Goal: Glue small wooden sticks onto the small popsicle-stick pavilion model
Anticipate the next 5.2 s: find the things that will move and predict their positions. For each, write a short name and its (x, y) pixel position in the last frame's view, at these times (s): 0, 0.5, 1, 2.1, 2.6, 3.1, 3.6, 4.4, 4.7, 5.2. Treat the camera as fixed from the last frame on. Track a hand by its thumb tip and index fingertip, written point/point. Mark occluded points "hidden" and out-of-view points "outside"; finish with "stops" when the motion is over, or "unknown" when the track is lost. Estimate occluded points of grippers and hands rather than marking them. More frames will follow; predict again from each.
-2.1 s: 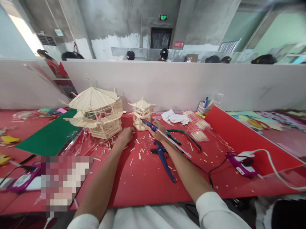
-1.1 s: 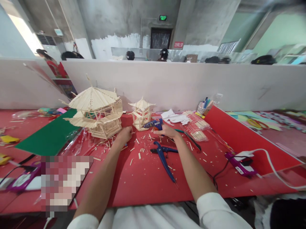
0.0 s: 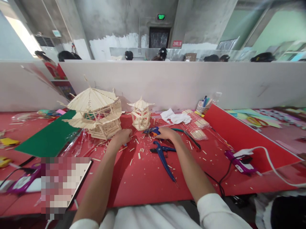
blue-handled cutter: (162, 155) (162, 155) (162, 155) (156, 141) (147, 137) (145, 135) stops
small wooden stick: hidden hidden (142, 147) (136, 130) stops
left hand: (128, 138)/(131, 137) (137, 152)/(138, 148) (137, 150)/(140, 152) (137, 131)/(135, 133) (139, 127)/(138, 132) stops
right hand: (155, 138)/(158, 135) (156, 138)/(159, 137) (156, 138)/(160, 137) (153, 140)/(154, 140) (145, 136)/(144, 138) stops

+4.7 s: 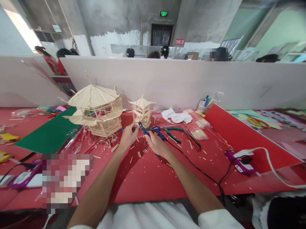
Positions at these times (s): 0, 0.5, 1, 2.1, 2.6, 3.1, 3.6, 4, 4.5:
blue-handled cutter: (146, 132) (146, 132) (146, 132) (153, 129) (153, 129) (153, 128) (148, 134) stops
small wooden stick: (138, 126) (138, 126) (139, 127) (145, 132) (145, 134) (146, 130) (138, 125) stops
left hand: (140, 127)/(138, 131) (139, 127)/(138, 131) (140, 128)/(139, 131) (145, 134)/(145, 136) (147, 134)/(145, 135) (146, 130)/(144, 132) (140, 125)/(138, 126) stops
right hand: (146, 135)/(145, 136) (146, 135)/(145, 136) (146, 136)/(146, 136) (147, 132)/(149, 130) (147, 133)/(148, 131) (148, 130)/(148, 129) (148, 130)/(149, 139) stops

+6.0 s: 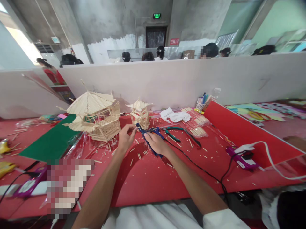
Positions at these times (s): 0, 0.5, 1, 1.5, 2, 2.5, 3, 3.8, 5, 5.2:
blue-handled cutter: (145, 135) (146, 134) (147, 134) (144, 134) (142, 135) (145, 135) (154, 141) (157, 153) stops
small wooden stick: (135, 128) (135, 127) (135, 128) (135, 128) (135, 128) (134, 128) (129, 125) (140, 137) (133, 131) (133, 130)
left hand: (137, 129)/(136, 129) (137, 128)/(136, 128) (137, 129)/(136, 128) (137, 129)/(136, 130) (136, 129)/(135, 130) (135, 128)/(134, 129) (130, 126)/(128, 127) (142, 138)/(140, 138) (131, 135)/(132, 135) (133, 132)/(134, 132)
right hand: (145, 134)/(146, 141) (144, 134)/(145, 142) (145, 134)/(146, 142) (144, 135)/(146, 142) (144, 133)/(145, 143) (144, 134)/(144, 141) (152, 143)/(157, 140) (143, 139)/(142, 138) (139, 147)/(139, 148) (140, 146)/(139, 147)

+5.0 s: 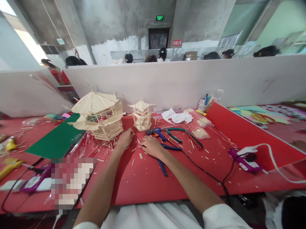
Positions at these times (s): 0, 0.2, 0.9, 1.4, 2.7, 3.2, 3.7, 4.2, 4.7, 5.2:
small wooden stick: (135, 130) (134, 130) (135, 125) stops
left hand: (132, 134)/(133, 135) (135, 132)/(136, 132) (137, 126)/(136, 126) (136, 125)/(136, 125) (135, 121)/(136, 120) (134, 122)/(134, 122) (134, 124)/(134, 125) stops
right hand: (141, 146)/(141, 147) (141, 146)/(140, 147) (146, 121)/(146, 115) (143, 125)/(143, 117) stops

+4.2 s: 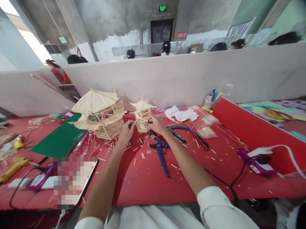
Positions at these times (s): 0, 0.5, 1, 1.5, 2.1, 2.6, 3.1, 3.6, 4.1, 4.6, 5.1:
small wooden stick: (135, 122) (136, 122) (136, 123) hidden hidden hidden hidden hidden hidden (139, 135) (147, 134)
left hand: (135, 123)/(136, 124) (135, 123)/(136, 123) (136, 124)/(137, 124) (141, 126)/(141, 123) (140, 128)/(139, 122) (135, 132)/(136, 132) (142, 147)/(143, 147) (141, 144)/(141, 144) (139, 136)/(137, 137) (141, 135)/(139, 136) (150, 137)/(150, 137)
right hand: (145, 124)/(144, 116) (147, 125)/(145, 115) (147, 124)/(145, 116) (153, 121)/(148, 113) (148, 123)/(145, 115) (149, 122)/(149, 116) (152, 135)/(156, 134) (160, 138)/(166, 135) (162, 134)/(167, 133) (158, 133)/(160, 130) (155, 132)/(158, 133)

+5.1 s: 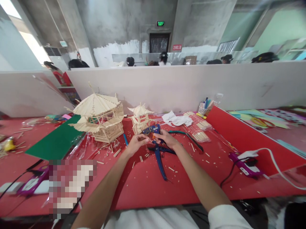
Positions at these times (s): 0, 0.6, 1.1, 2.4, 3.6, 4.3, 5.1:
blue hot glue gun: (153, 130) (162, 125) (158, 128) (156, 129) (152, 129) stops
small wooden stick: (146, 137) (141, 141) (136, 133) (135, 131) stops
left hand: (149, 140)/(148, 140) (144, 142)/(142, 143) (138, 135)/(136, 136) (135, 132)/(134, 132) stops
right hand: (153, 135)/(156, 137) (159, 130)/(162, 133) (155, 131)/(156, 134) (153, 131)/(153, 135) (149, 131)/(150, 136) (149, 129)/(152, 138) (149, 130)/(152, 138)

